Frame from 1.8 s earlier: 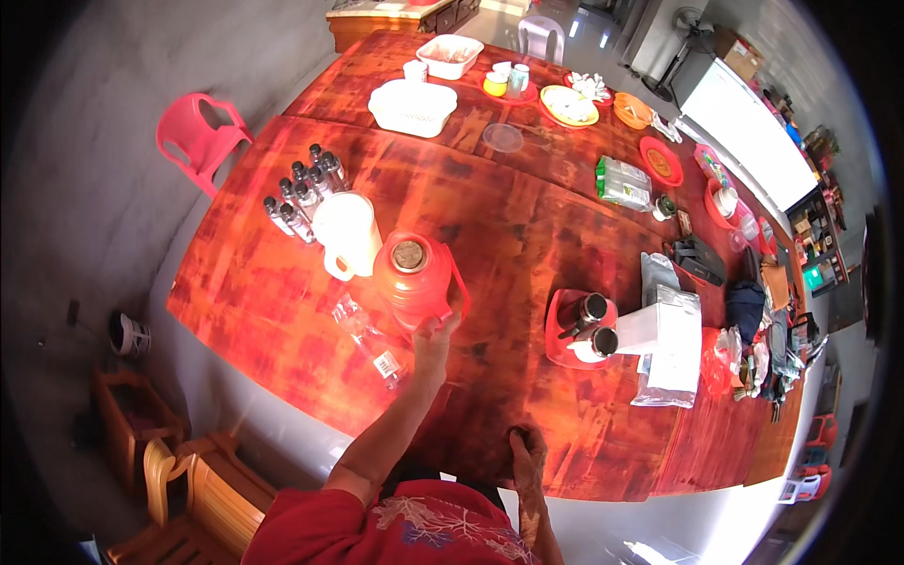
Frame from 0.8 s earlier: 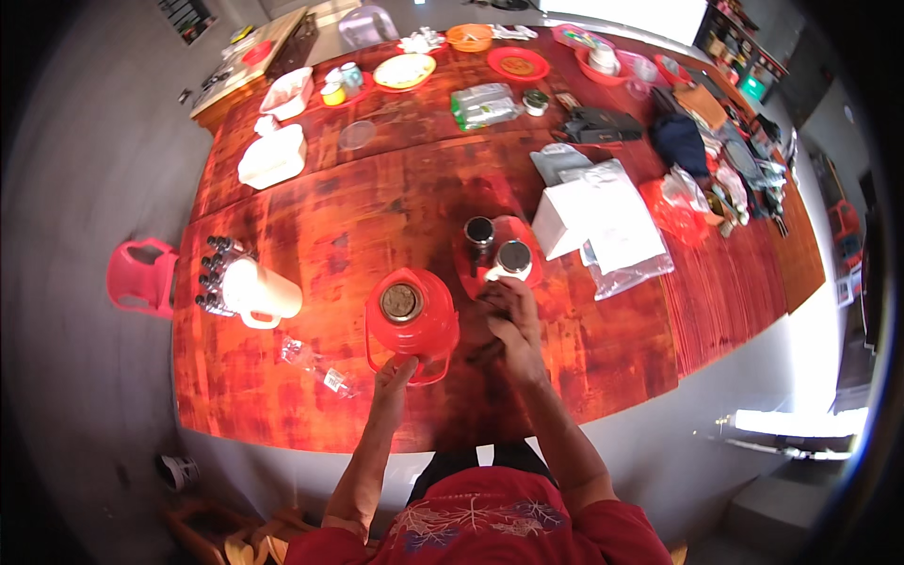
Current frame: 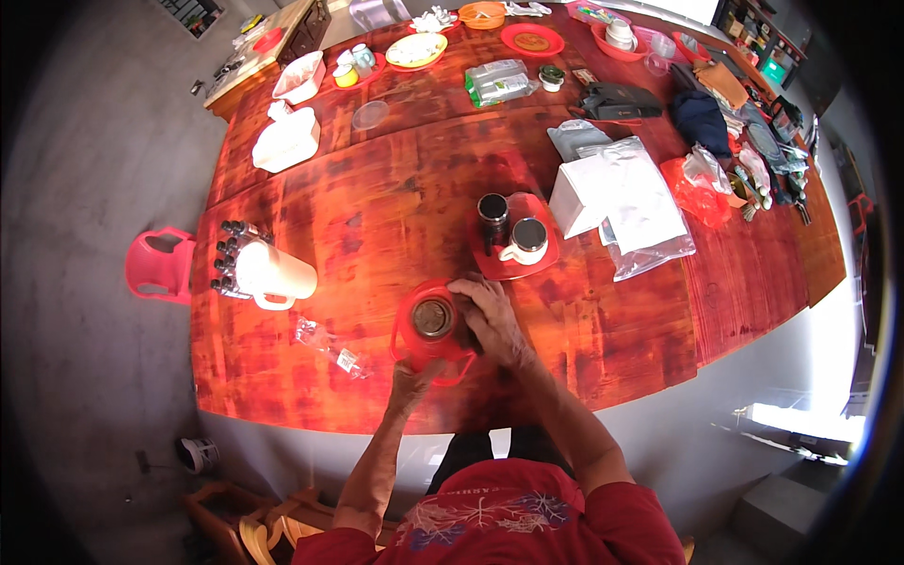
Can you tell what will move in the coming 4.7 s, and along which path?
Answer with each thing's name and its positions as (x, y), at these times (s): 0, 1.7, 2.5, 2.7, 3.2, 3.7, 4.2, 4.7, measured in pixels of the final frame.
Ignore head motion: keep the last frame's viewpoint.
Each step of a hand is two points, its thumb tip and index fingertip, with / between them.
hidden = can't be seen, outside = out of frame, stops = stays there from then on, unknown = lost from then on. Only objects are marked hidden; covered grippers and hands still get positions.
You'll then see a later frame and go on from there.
red thermos flask with cork stopper: (434, 326) (455, 337) (435, 347) (432, 352) (429, 341) (425, 344) (429, 328) (439, 320)
brown cleaning cloth: (465, 311) (407, 301) (458, 296) (471, 308) (489, 330) (451, 283) (473, 312) (484, 296)
left hand: (444, 362)/(442, 355) (460, 374)/(451, 370) (437, 389)/(416, 371) (431, 396)/(405, 376) (420, 384)/(402, 366) (423, 388)/(412, 377) (433, 367)/(434, 367) (453, 356)/(448, 349)
right hand: (466, 306)/(455, 287) (397, 298)/(392, 310) (462, 292)/(451, 281) (472, 306)/(467, 296) (485, 331)/(484, 314) (445, 279)/(438, 274) (469, 341)/(467, 311) (479, 313)/(478, 290)

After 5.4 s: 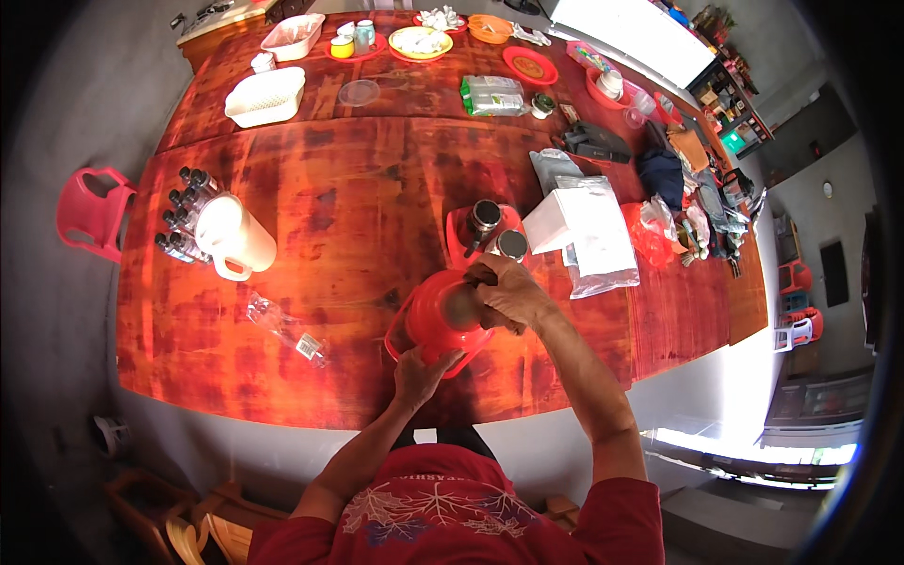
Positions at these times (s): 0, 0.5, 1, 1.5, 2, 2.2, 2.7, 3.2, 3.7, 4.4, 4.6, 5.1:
red thermos flask with cork stopper: (442, 316) (448, 318) (447, 314) (442, 314) (443, 304) (442, 306) (440, 304) (446, 310) (435, 330) (436, 328) (433, 330) (449, 342)
brown cleaning cloth: (489, 294) (515, 300) (506, 304) (470, 321) (458, 356) (447, 340) (458, 358) (499, 309) (476, 302) (433, 306) (449, 343) (408, 305)
left hand: (456, 353)/(440, 354) (460, 356)/(438, 356) (461, 351)/(440, 350) (467, 351)/(440, 354) (447, 349)/(441, 345) (450, 364)/(447, 350) (452, 347)/(442, 341) (446, 348)/(441, 331) (446, 358)/(406, 307) (452, 359)/(405, 310) (445, 359)/(400, 316) (474, 382)/(433, 339)
right hand: (482, 286)/(474, 273) (514, 271)/(517, 249) (495, 319)/(495, 289) (472, 339)/(456, 316) (465, 373)/(443, 351) (444, 368)/(431, 351) (460, 353)/(465, 334) (496, 287)/(484, 274) (478, 314)/(473, 297) (430, 295)/(423, 289) (446, 324)/(444, 319) (425, 309)/(410, 311)

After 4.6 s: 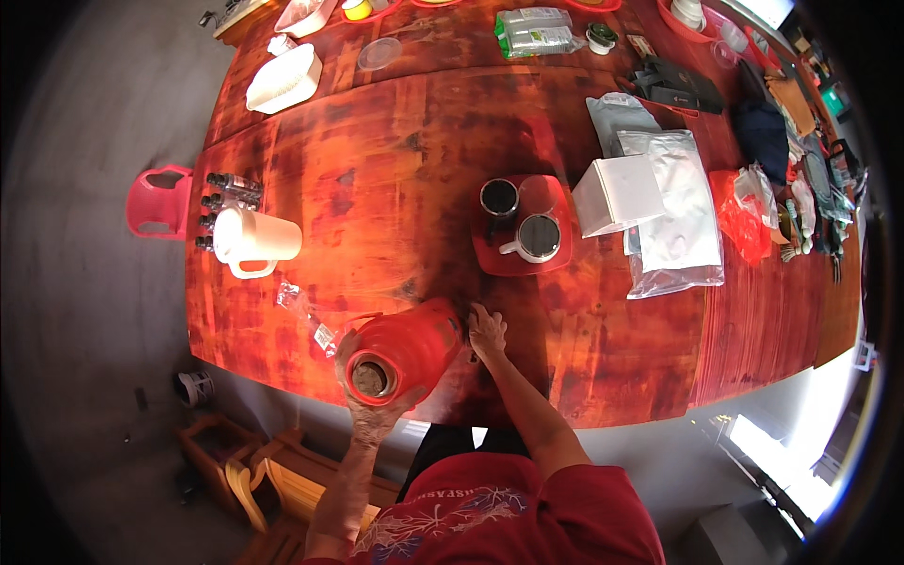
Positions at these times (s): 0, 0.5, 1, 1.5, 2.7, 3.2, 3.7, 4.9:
red thermos flask with cork stopper: (403, 353) (411, 373) (434, 380) (419, 391) (381, 361) (411, 336) (381, 378) (402, 321)
brown cleaning cloth: (475, 336) (383, 322) (429, 304) (403, 337) (422, 338) (421, 419) (402, 437) (431, 330)
left hand: (417, 384)/(359, 341) (438, 417)/(381, 375) (444, 448)/(417, 418) (439, 448)/(397, 418) (397, 395)/(355, 348) (338, 336)/(349, 318) (304, 374)/(309, 347) (363, 321)/(392, 317)
right hand: (471, 316)/(473, 308) (398, 328)/(387, 327) (431, 294)/(431, 291) (432, 359)/(421, 344) (412, 398)/(409, 369) (422, 410)/(428, 387) (411, 445)/(414, 408) (359, 370)/(368, 352)

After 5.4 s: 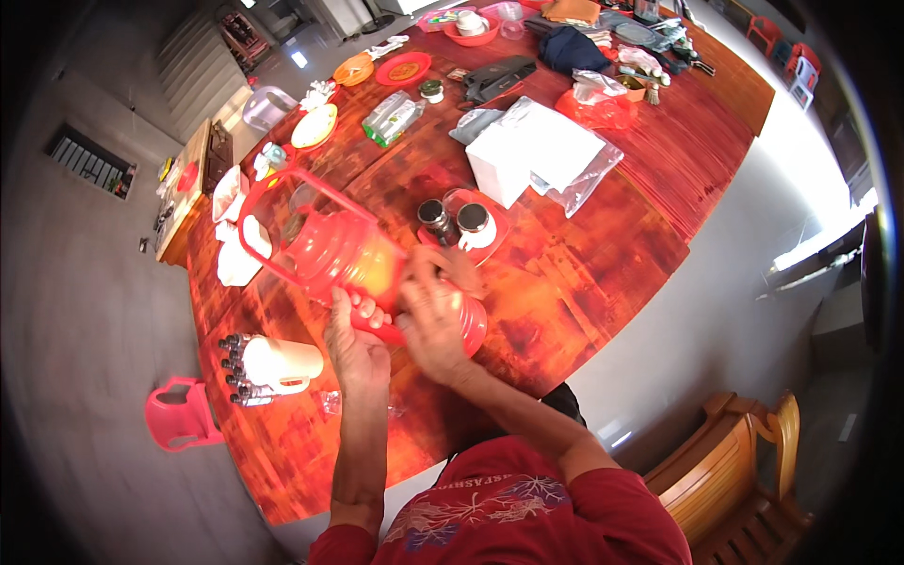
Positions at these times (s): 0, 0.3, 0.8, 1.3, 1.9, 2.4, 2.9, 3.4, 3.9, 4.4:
red thermos flask with cork stopper: (376, 268) (367, 292) (377, 299) (390, 300) (375, 318) (373, 332) (346, 306) (344, 234) (352, 221) (361, 224)
brown cleaning cloth: (444, 271) (482, 282) (429, 356) (517, 343) (472, 355) (411, 352) (475, 366) (505, 328) (509, 328) (518, 346)
left hand: (329, 290)/(352, 300) (294, 312)/(318, 312) (305, 315)/(326, 316) (324, 310)/(345, 302) (327, 343)/(369, 309) (322, 369)/(372, 344) (328, 330)/(340, 338) (353, 255)/(354, 258) (365, 243)/(364, 248) (384, 249)/(377, 249)
right hand: (408, 317)/(406, 287) (459, 299)/(466, 282) (403, 386)/(395, 362) (504, 361)/(502, 344) (465, 390)/(454, 380) (422, 397)/(416, 385) (478, 387)/(472, 368) (512, 346)/(507, 333) (521, 339)/(515, 328) (513, 349)/(511, 341)

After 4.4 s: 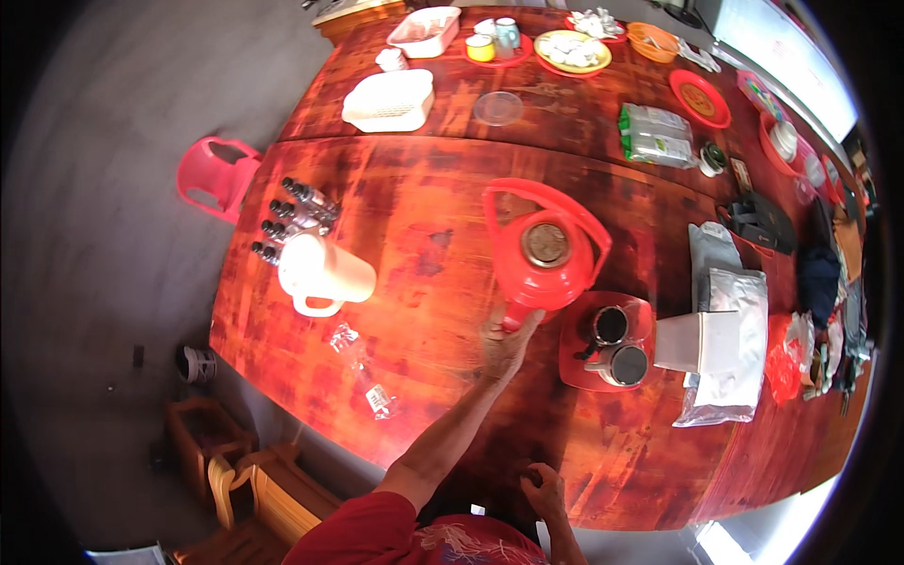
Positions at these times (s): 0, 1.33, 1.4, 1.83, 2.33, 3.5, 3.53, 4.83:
red thermos flask with cork stopper: (542, 264) (539, 286) stops
brown cleaning cloth: (528, 479) (493, 489) (492, 478) (524, 493) (524, 487) (497, 537) (499, 546) outside
pale pink plastic pitcher: (333, 274) (424, 404) (452, 438) (493, 495) (482, 500) outside stops
round white pitcher lid: (304, 266) (413, 401) (444, 440) (496, 488) (493, 491) outside outside outside
left hand: (536, 313)/(529, 305) (414, 402)/(419, 415) (442, 436)/(440, 441) (471, 478)/(474, 481) (477, 488)/(484, 475) (450, 564)/(455, 549) (450, 564)/(455, 550) (411, 561)/(408, 528)
right hand: (523, 478)/(529, 468) (498, 487)/(508, 482) (492, 483)/(506, 476) (483, 501)/(492, 498) (499, 493)/(500, 489) (473, 536)/(485, 515) (480, 536)/(486, 516) outside

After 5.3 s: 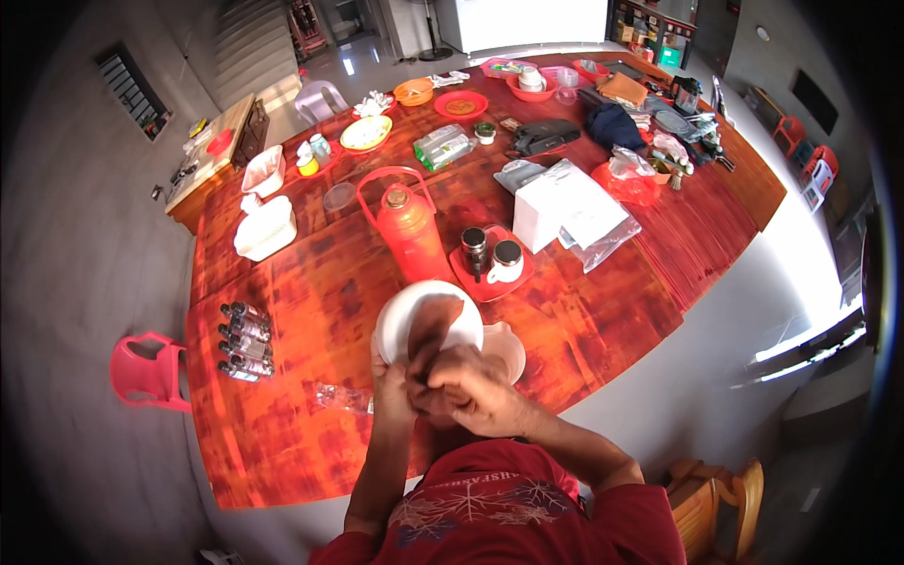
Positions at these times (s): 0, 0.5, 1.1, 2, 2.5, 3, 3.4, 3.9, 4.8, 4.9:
brown cleaning cloth: (432, 339) (447, 333) (462, 333) (464, 307) (479, 318) (414, 315) (470, 303) (442, 387) (435, 368) (447, 390)
round white pitcher lid: (428, 328) (409, 319) (430, 340) (422, 334) (440, 355) (430, 321) (425, 352) (401, 323) (425, 353) (419, 349)
left hand: (411, 357)/(397, 321) (413, 352)/(378, 313) (424, 361)/(404, 326) (383, 342)/(412, 316) (429, 358)/(424, 333) (428, 334)/(424, 308) (398, 342)/(432, 321) (395, 340)/(418, 326) (401, 353)/(425, 332) (426, 347)/(433, 321)
right hand: (444, 397)/(436, 381) (444, 379)/(439, 342) (463, 334)/(456, 306) (456, 342)/(463, 317) (459, 333)/(464, 298) (424, 374)/(413, 357) (495, 275)/(486, 261) (443, 390)/(438, 369) (443, 397)/(434, 386) (453, 383)/(434, 368)

